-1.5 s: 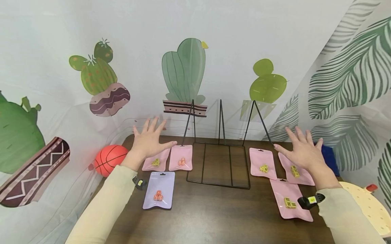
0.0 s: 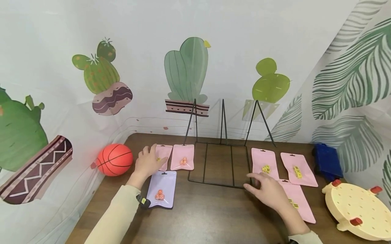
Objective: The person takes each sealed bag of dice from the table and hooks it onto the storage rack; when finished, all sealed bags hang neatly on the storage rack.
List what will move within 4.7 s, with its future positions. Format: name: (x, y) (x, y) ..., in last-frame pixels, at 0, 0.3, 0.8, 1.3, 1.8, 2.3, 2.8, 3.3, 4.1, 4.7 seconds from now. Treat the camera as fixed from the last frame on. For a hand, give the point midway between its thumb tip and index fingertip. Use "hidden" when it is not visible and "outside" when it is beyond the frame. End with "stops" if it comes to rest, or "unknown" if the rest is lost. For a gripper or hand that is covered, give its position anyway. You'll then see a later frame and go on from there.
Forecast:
pink bag of yellow dice: (162, 157) (161, 157) (160, 156) (159, 155) (162, 152) (178, 165) (182, 162) (182, 158) (189, 136) (193, 123)
left hand: (160, 151) (158, 154) (155, 156) (153, 155) (156, 157) (170, 172) (175, 170) (176, 166) (184, 144) (188, 130)
right hand: (247, 181) (245, 190) stops

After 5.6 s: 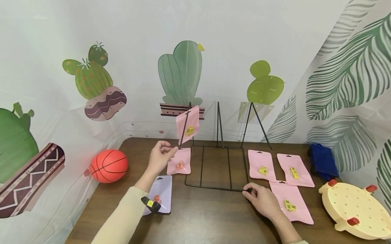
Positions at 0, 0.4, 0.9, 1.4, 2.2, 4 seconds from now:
purple bag of red dice: (159, 195) (159, 195) (157, 194) (160, 195) (169, 202) (178, 168)
left hand: (174, 148) (165, 165) (157, 190) (154, 195) (156, 202) (165, 177)

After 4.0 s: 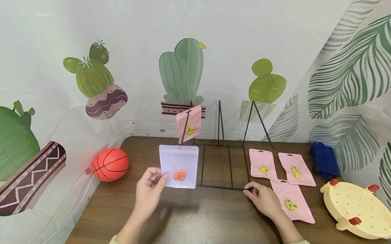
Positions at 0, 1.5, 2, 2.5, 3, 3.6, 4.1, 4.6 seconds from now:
purple bag of red dice: (179, 167) (187, 140) (187, 137) stops
pink bag of red dice: (181, 161) (181, 161) (181, 161) (181, 161) (181, 160) (181, 163) (177, 172) (180, 178)
left hand: (166, 176) (177, 149) (175, 152) (172, 155) (176, 158) (176, 159) (169, 166) (173, 176)

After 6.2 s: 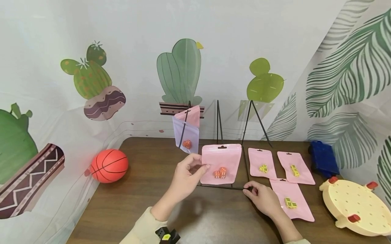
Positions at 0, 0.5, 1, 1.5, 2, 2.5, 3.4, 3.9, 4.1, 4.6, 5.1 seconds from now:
pink bag of red dice: (221, 164) (219, 156) (219, 142) (219, 129) (219, 123) stops
left hand: (208, 166) (209, 157) (209, 144) (211, 132) (211, 127) (212, 141) (205, 175) (193, 182) (192, 185) stops
right hand: (245, 190) (245, 190) (245, 190) (245, 190) (245, 191) (245, 191) (259, 189) (287, 191) (289, 193) (293, 197) (296, 199)

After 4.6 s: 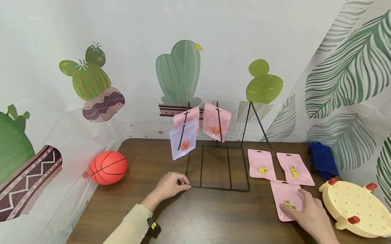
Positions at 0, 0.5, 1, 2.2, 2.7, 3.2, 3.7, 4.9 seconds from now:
pink bag of yellow dice: (290, 201) (290, 205) (292, 209) (268, 187) (243, 182) (232, 172) (227, 167) (222, 136)
right hand: (293, 199) (296, 200) (299, 203) (273, 191) (250, 187) (241, 180) (235, 175) (228, 144)

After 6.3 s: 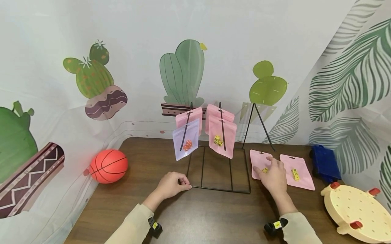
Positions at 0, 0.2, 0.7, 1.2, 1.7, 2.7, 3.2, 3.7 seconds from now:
pink bag of yellow dice: (262, 165) (261, 166) (261, 170) (266, 175) (273, 176) (281, 174) (275, 172) (272, 166)
right hand: (263, 163) (263, 165) (267, 170) (274, 174) (279, 177) (284, 175) (280, 174) (278, 169)

